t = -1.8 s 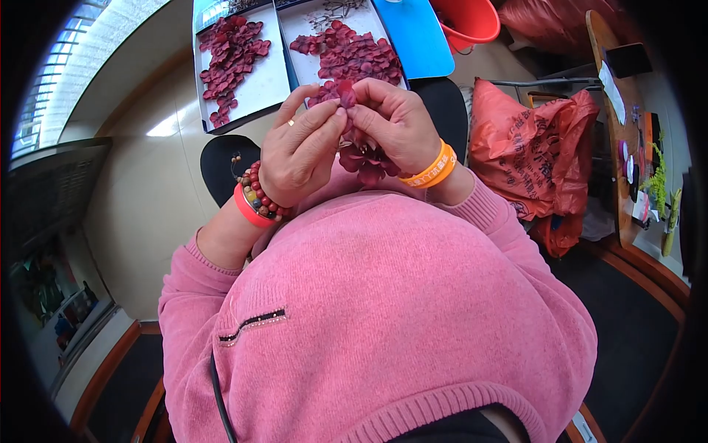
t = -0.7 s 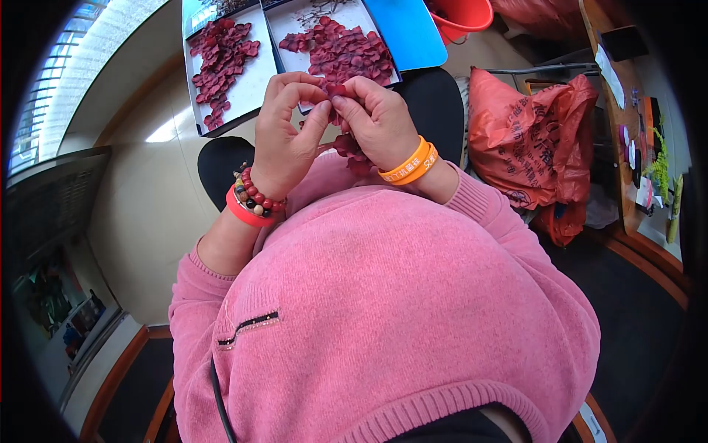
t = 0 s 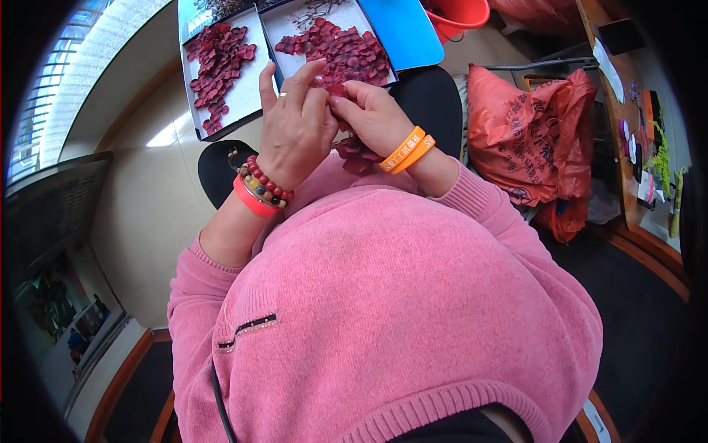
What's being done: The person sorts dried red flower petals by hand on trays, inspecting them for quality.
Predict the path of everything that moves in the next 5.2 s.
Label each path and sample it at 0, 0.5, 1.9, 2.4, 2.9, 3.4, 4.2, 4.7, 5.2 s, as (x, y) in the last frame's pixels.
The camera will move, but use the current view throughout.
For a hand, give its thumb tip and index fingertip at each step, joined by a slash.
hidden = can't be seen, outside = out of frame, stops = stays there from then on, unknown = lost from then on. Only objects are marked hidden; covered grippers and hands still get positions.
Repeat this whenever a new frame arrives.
dark red flower sprig: (350, 142) (348, 145) (335, 149) (330, 151) (333, 149) (321, 138) (332, 142) (360, 102) (398, 107)
left hand: (324, 105)/(326, 98) (327, 115)/(330, 106) (315, 123)/(315, 119) (308, 125)/(313, 121) (311, 120)/(313, 115) (265, 106)/(284, 89) (305, 107)/(307, 105) (308, 95)/(308, 92) (314, 88)/(309, 80)
right hand: (333, 98)/(328, 108) (332, 101)/(324, 113) (324, 111)/(325, 113) (319, 108)/(314, 114) (324, 112)/(320, 115) (322, 113)/(318, 95) (317, 118)/(316, 109) (360, 82)/(359, 82) (400, 86)/(399, 85)

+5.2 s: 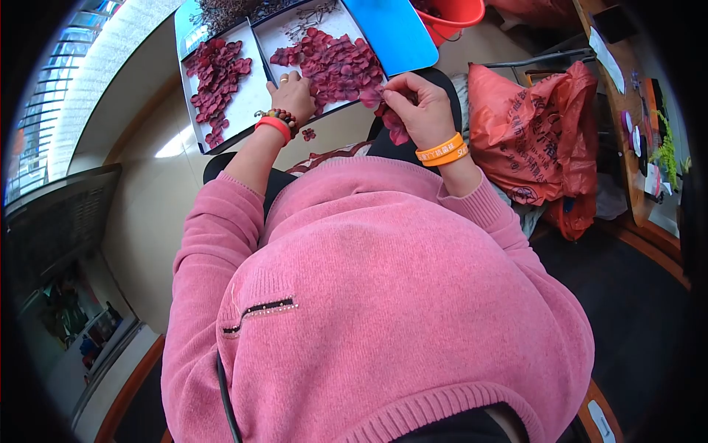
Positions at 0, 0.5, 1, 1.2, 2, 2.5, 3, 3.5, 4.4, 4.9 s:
dark red flower sprig: (386, 115) (338, 139) (318, 128) (318, 113) (325, 111) (323, 126) (320, 133) (330, 126) (314, 150) (312, 151)
dark red petal piece: hidden (291, 86) (288, 79) (295, 75) (300, 82) (294, 90) (296, 97) (307, 106) (294, 121) (294, 108)
left hand: (309, 98)/(304, 90) (287, 76)/(286, 77) (285, 73)/(284, 74) (286, 69)/(285, 69) (293, 88)/(298, 77) (295, 98)/(302, 91) (294, 110)/(302, 99) (297, 120)/(300, 118) (303, 142)/(303, 134) (290, 121)/(291, 113)
right hand: (386, 94)/(385, 93) (327, 119)/(329, 114) (314, 117)/(315, 115) (303, 94)/(305, 93) (314, 95)/(315, 95) (306, 106)/(307, 104) (308, 106)/(310, 104) (315, 114)/(313, 112) (318, 134)/(313, 129) (311, 128)/(310, 121)

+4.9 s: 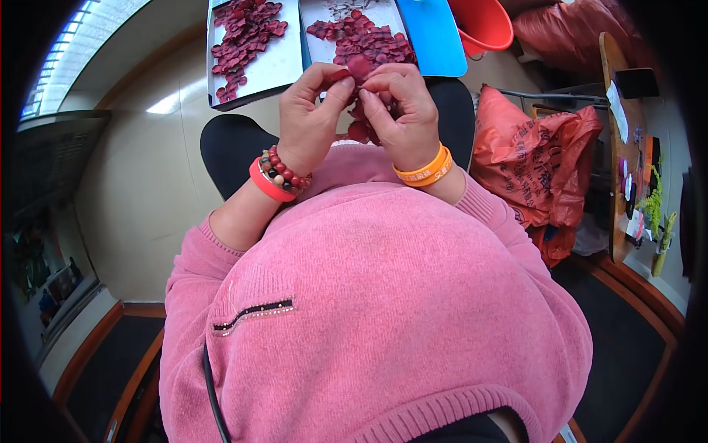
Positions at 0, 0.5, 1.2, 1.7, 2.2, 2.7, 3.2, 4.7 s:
dark red flower sprig: (361, 119) (370, 125) (364, 121) (373, 122) (372, 121) (373, 126) (383, 133) (386, 128)
dark red petal piece: (355, 71) (356, 76) (354, 73) (363, 77) (369, 75) (372, 78) (380, 83) (386, 83)
left hand: (348, 82)/(349, 75) (355, 87)/(358, 91) (342, 80)/(351, 76) (353, 84)/(356, 78) (359, 84)/(362, 84) (353, 94)/(369, 85) (354, 104)/(375, 93) (368, 111)/(382, 99)
right hand: (367, 95)/(369, 88) (363, 100)/(366, 95) (366, 101)/(368, 98) (370, 95)/(371, 94) (372, 91)/(374, 87) (373, 97)/(375, 90) (381, 96)/(378, 91) (387, 84)/(376, 81)

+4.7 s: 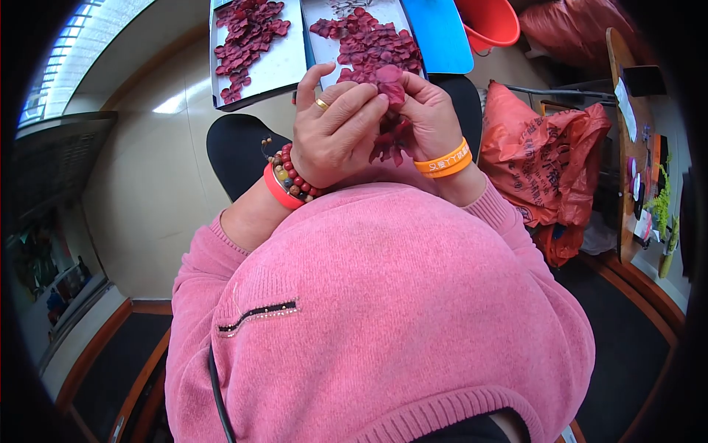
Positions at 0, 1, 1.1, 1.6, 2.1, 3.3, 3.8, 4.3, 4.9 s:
dark red flower sprig: (389, 130) (381, 116) (377, 110) (374, 115) (363, 113) (417, 101) (394, 117) (399, 122) (372, 108)
dark red petal piece: hidden hidden hidden hidden hidden hidden hidden (347, 47) (369, 70)
left hand: (371, 113)/(384, 100) (356, 103)/(359, 90) (342, 88)/(343, 71) (357, 105)/(358, 96) (349, 96)/(354, 96) (348, 79)/(345, 72) (346, 84)/(356, 77) (344, 46)/(344, 44) (359, 74)/(367, 64)
right hand: (390, 84)/(378, 82) (385, 83)/(387, 71) (385, 85)/(389, 73) (375, 86)/(378, 77) (365, 102)/(378, 85) (424, 87)/(425, 84) (400, 99)/(403, 98) (404, 105)/(407, 104) (374, 91)/(375, 88)

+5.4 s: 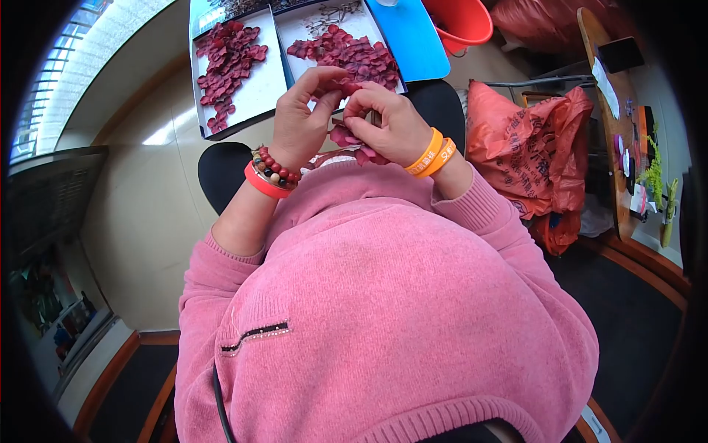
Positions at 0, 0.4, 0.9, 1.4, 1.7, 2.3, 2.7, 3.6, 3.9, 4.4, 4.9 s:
dark red petal piece: (347, 87) (348, 91) (346, 90) (347, 87) (349, 88) (355, 99) (363, 100) (353, 95) (349, 97) (355, 114) (354, 99)
left hand: (338, 94)/(344, 73) (342, 100)/(348, 80) (341, 98)/(343, 100) (341, 96)/(346, 96) (344, 104)/(346, 95) (343, 116)/(349, 107) (344, 121)/(352, 113) (345, 112)/(342, 110) (350, 114)/(345, 113) (349, 118)/(351, 112) (349, 125)/(356, 112)
right hand: (351, 123)/(353, 120) (358, 113)/(357, 109) (358, 108)/(361, 106) (357, 101)/(365, 97) (356, 102)/(364, 98) (360, 106)/(363, 105) (362, 114)/(365, 110) (361, 115)/(356, 104) (358, 116)/(356, 108) (361, 112)/(364, 109) (362, 110)/(366, 106)

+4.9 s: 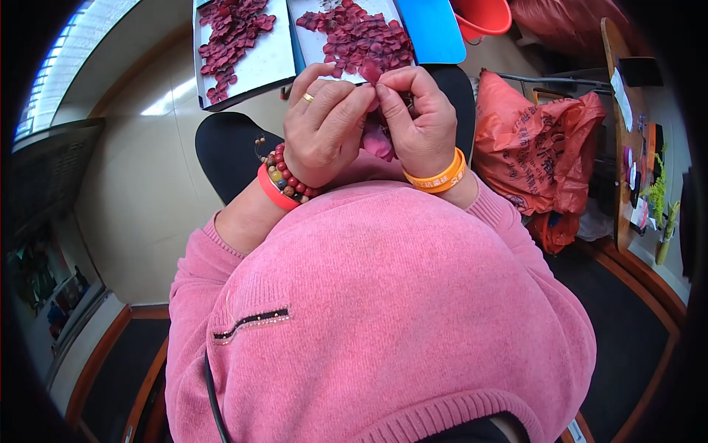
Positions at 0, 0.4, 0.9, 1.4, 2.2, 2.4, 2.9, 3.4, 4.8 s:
dark red flower sprig: (375, 130) (385, 125) (377, 114) (365, 123) (360, 127) (363, 127) (364, 117) (351, 118) (384, 114)
dark red petal piece: (371, 75) (383, 92) hidden hidden hidden hidden hidden hidden hidden
left hand: (363, 103)/(373, 89) (367, 104)/(379, 91) (349, 87)/(355, 77) (349, 101)/(351, 94) (340, 104)/(348, 100) (338, 102)/(349, 100) (337, 96)/(342, 91) (327, 85)/(343, 96) (352, 87)/(366, 95)
right hand: (378, 88)/(382, 84) (384, 83)/(378, 83) (381, 81)/(373, 84) (368, 97)/(371, 96) (368, 109)/(369, 97) (369, 104)/(368, 90) (377, 99)/(381, 76) (361, 111)/(360, 98) (383, 92)/(373, 89)

